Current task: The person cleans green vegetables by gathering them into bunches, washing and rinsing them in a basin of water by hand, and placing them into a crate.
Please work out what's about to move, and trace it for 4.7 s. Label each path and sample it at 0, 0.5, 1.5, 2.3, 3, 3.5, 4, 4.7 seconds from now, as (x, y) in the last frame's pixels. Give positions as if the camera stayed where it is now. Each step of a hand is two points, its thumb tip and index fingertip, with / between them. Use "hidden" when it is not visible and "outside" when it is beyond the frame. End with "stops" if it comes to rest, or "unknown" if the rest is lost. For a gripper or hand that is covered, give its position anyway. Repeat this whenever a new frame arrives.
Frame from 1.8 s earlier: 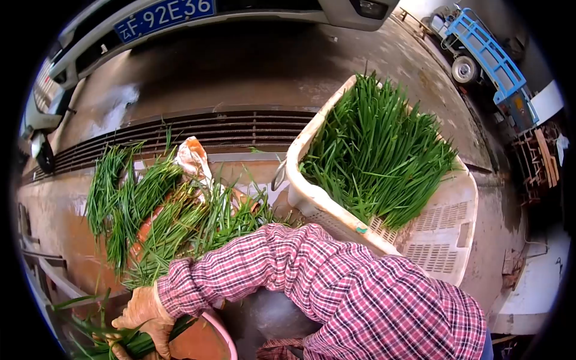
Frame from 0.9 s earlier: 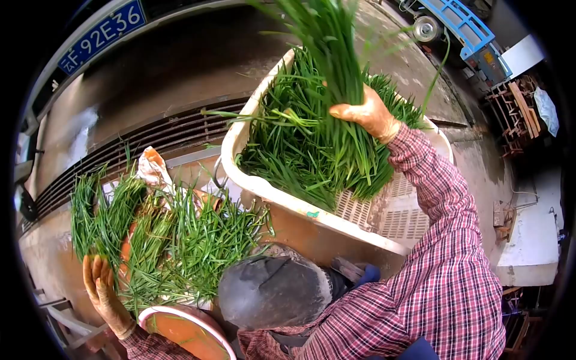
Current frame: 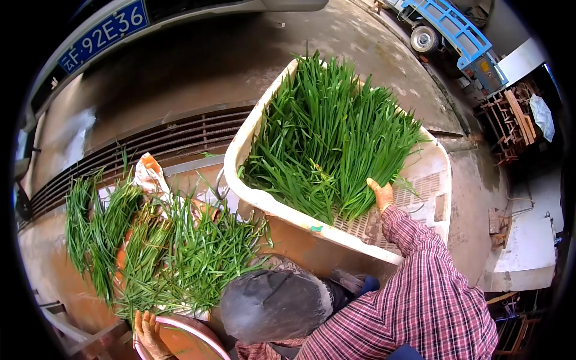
bunch of green chives: (147, 247) (147, 247) (150, 261) (152, 261) (178, 282) (183, 278) (161, 255) (146, 238)
left hand: (141, 321)/(137, 311) (146, 320)/(143, 316) (184, 294)/(177, 313) (168, 276)/(167, 278) (171, 296)/(173, 281) (169, 287)/(173, 278) (151, 287)/(151, 285) (137, 262)/(130, 261)
right hand: (366, 181)/(372, 175) (375, 196)/(387, 192) (157, 252)/(129, 241) (154, 247)/(144, 238) (158, 284)/(155, 272) (161, 288)/(172, 271) (154, 285)/(153, 275) (155, 268)/(140, 258)

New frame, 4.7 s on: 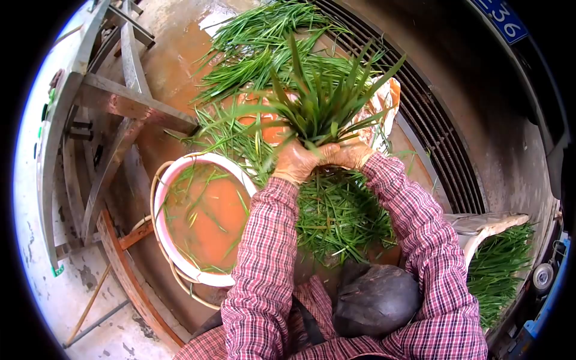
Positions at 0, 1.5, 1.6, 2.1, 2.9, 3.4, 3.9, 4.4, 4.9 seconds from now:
bunch of green chives: (322, 121) (203, 227) (208, 221) (227, 214) (214, 224) (190, 226) (193, 220) (187, 222) (192, 219)
left hand: (337, 150)/(317, 128) (208, 228)/(234, 209) (213, 217)/(234, 198) (218, 212)/(233, 201) (210, 220)/(221, 211) (196, 229)/(200, 220) (201, 224)/(210, 220) (176, 223)/(190, 220) (180, 212)/(194, 213)
right hand: (318, 159)/(315, 133) (217, 236)/(212, 194) (218, 231)/(221, 196) (213, 225)/(228, 205) (211, 223)/(228, 209) (208, 229)/(212, 208) (203, 221)/(219, 213) (184, 224)/(193, 190) (190, 233)/(204, 204)

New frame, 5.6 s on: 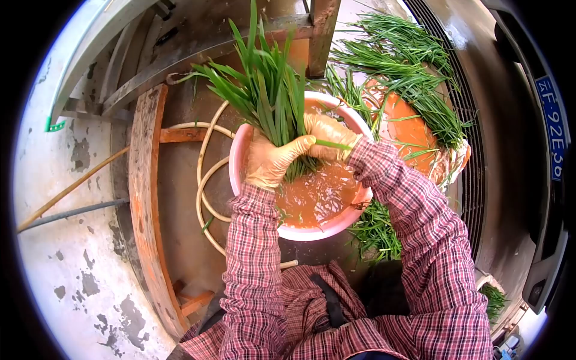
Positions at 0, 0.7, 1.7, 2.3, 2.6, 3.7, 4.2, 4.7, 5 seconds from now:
bunch of green chives: (279, 117) (296, 151) (293, 136) (274, 125) (224, 121) (274, 199) (259, 194) (253, 183) (261, 189)
left hand: (317, 142)/(298, 115) (305, 148)/(287, 131) (297, 132)/(277, 115) (292, 119)/(281, 109) (207, 89)/(207, 83) (226, 204)/(235, 197) (203, 206)/(210, 204) (196, 199)/(201, 192) (207, 198)/(205, 189)
right hand: (289, 151)/(274, 131) (342, 157)/(336, 135) (383, 155)/(378, 139) (380, 134)/(375, 123) (386, 130)/(380, 120) (331, 150)/(307, 140) (340, 133)/(331, 141) (407, 133)/(405, 124) (387, 176)/(392, 155)

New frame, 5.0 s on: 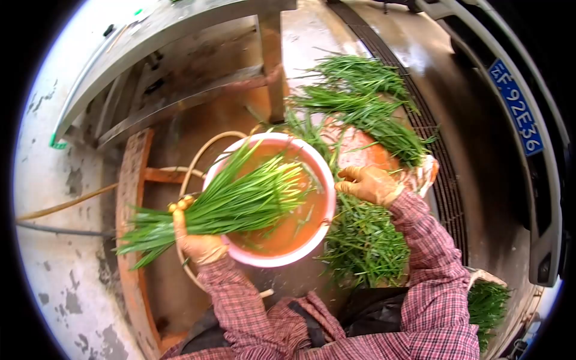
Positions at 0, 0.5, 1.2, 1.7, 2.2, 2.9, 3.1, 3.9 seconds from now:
bunch of green chives: (220, 207) (222, 214) (244, 241) (252, 248) (257, 237) (260, 197) (258, 194) (277, 199)
left hand: (177, 212)/(175, 205) (181, 215)/(181, 209) (213, 256)/(208, 250) (252, 265)/(246, 259) (233, 256)/(229, 249) (200, 181)/(202, 177) (201, 186)/(206, 183) (218, 193)/(225, 190)
right hand: (337, 191)/(344, 174) (310, 188)/(310, 194) (326, 194)/(322, 173) (293, 235)/(283, 218) (308, 196)/(305, 192) (363, 174)/(364, 164) (364, 169)/(360, 157) (320, 199)/(315, 188)

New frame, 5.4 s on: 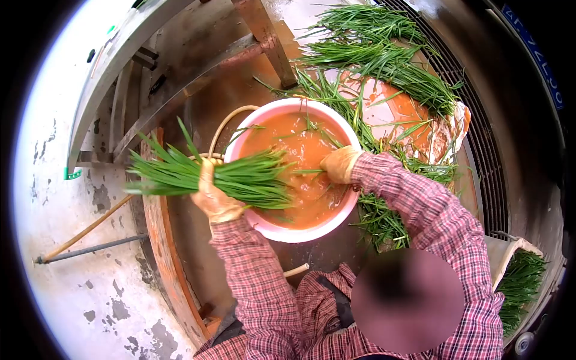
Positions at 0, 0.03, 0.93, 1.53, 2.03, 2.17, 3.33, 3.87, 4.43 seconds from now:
bunch of green chives: (220, 178) (212, 173) (439, 149) hidden (485, 321) (488, 318) hidden hidden hidden
bunch of green chives: (392, 67) (392, 67) (392, 67) (392, 67) (392, 67) (392, 67) (394, 71) (374, 72) (374, 77)
left hand: (209, 160)/(209, 157) (199, 156)/(200, 153) (307, 65)/(309, 36) (500, 129)/(484, 75) (386, 102)/(385, 93) (378, 104)/(377, 100) (380, 157)/(377, 138) (376, 150)/(378, 136) (375, 149)/(379, 137)
right hand: (336, 178)/(333, 172) (339, 175)/(337, 170) (356, 187)/(373, 88) unknown

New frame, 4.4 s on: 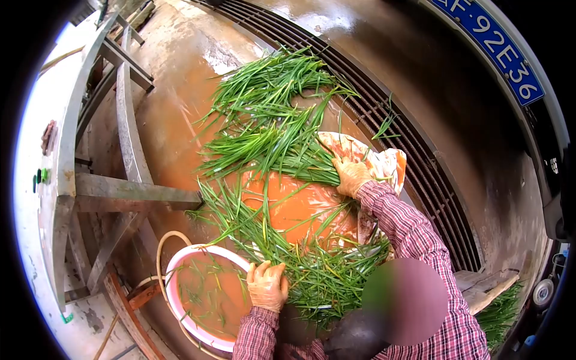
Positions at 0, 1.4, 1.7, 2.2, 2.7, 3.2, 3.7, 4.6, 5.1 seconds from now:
bunch of green chives: (284, 155) (306, 286) (226, 310) (194, 313) (182, 308) (174, 316) (181, 319) (168, 310) (162, 312)
left hand: (282, 278)/(282, 266) (275, 294)/(289, 265) (238, 355)/(236, 303) (229, 332)/(210, 311) (208, 323)/(194, 304) (180, 318)/(168, 309) (179, 317)/(175, 305) (169, 307)/(167, 302) (148, 307)/(149, 304)
right hand: (341, 186)/(337, 160) (316, 314)/(314, 270) (268, 348)/(247, 296) (225, 325)/(200, 296) (205, 325)/(191, 299) (212, 326)/(197, 298) (215, 300)/(210, 278) (225, 294)/(224, 273) (221, 295)/(221, 276)

